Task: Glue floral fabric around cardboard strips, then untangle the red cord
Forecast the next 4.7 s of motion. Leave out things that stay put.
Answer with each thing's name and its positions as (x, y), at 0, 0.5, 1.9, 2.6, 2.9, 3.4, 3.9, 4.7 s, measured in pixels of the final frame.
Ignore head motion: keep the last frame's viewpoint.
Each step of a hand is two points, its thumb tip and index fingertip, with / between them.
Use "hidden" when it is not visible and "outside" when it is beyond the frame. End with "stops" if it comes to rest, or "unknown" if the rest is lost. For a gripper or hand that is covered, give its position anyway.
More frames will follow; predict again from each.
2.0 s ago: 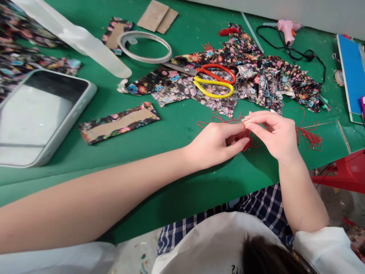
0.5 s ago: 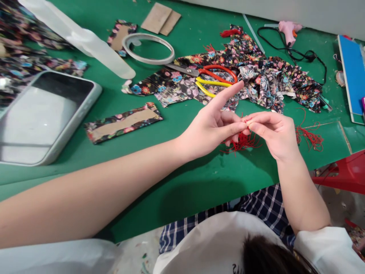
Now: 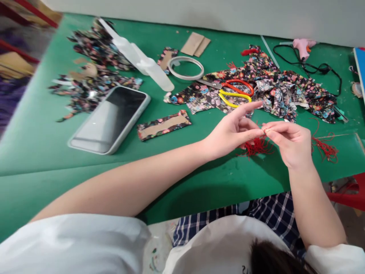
smartphone in a pale case: (111, 119) (120, 114) (128, 116) (130, 117) stops
left hand: (265, 132)/(264, 104) (150, 117)/(110, 86) (154, 111)/(100, 75) (154, 116)/(103, 77) (155, 111)/(111, 73) (155, 111)/(114, 74) (158, 109)/(116, 74) (156, 110)/(120, 75)
right hand: (264, 133)/(266, 133) (269, 131)/(274, 129) (269, 132)/(274, 128) (267, 132)/(273, 129) stops

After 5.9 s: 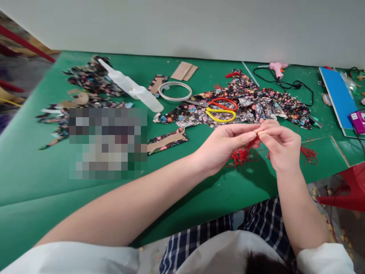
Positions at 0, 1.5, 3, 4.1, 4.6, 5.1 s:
left hand: (263, 136)/(264, 129) (265, 135)/(253, 142) (264, 137)/(259, 146) (264, 136)/(253, 144) (262, 133)/(254, 141) (266, 139)/(256, 147)
right hand: (257, 137)/(262, 135) (259, 136)/(261, 135) (256, 139)/(257, 139) (255, 138)/(257, 131) (251, 139)/(256, 131) (252, 144)/(259, 138)

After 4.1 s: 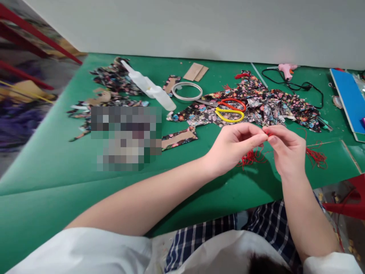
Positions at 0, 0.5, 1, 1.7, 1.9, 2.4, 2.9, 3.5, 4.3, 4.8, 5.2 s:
left hand: (275, 136)/(263, 144) (273, 134)/(263, 141) (278, 139)/(266, 147) (276, 141)/(262, 149) (275, 146)/(261, 150) (274, 142)/(269, 144) (267, 138)/(264, 143) stops
right hand: (265, 138)/(268, 131) (261, 139)/(266, 131) (262, 144)/(269, 138) (263, 140)/(266, 140) (262, 143)/(266, 140) (266, 135)/(266, 138) (277, 134)/(272, 130) (273, 135)/(276, 124) (271, 140)/(275, 123) (269, 137)/(273, 121) (271, 135)/(276, 121)

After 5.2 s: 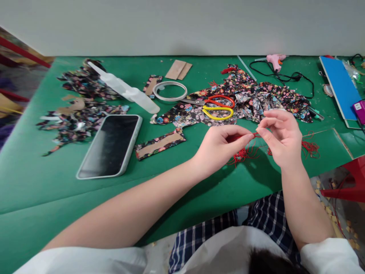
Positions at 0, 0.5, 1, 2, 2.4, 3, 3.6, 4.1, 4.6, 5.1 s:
right hand: (258, 130)/(262, 115) (261, 128)/(262, 115) (257, 129)/(251, 128) (255, 129)/(254, 129) (255, 129)/(254, 131) (256, 129)/(254, 128) (256, 129)/(256, 133) (258, 127)/(255, 131) stops

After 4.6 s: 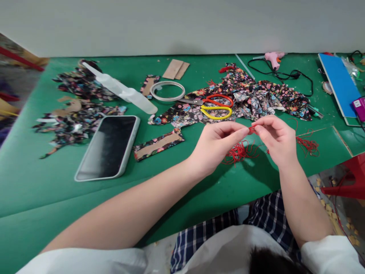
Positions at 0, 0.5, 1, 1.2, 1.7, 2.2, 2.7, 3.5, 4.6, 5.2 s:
right hand: (254, 128)/(251, 128) (254, 128)/(251, 129) (253, 128)/(252, 130) (254, 128)/(252, 130) (254, 128)/(253, 131) (255, 126)/(253, 130) (244, 139)/(244, 122) (245, 133)/(248, 130) (251, 133)/(248, 128) (253, 131)/(250, 132)

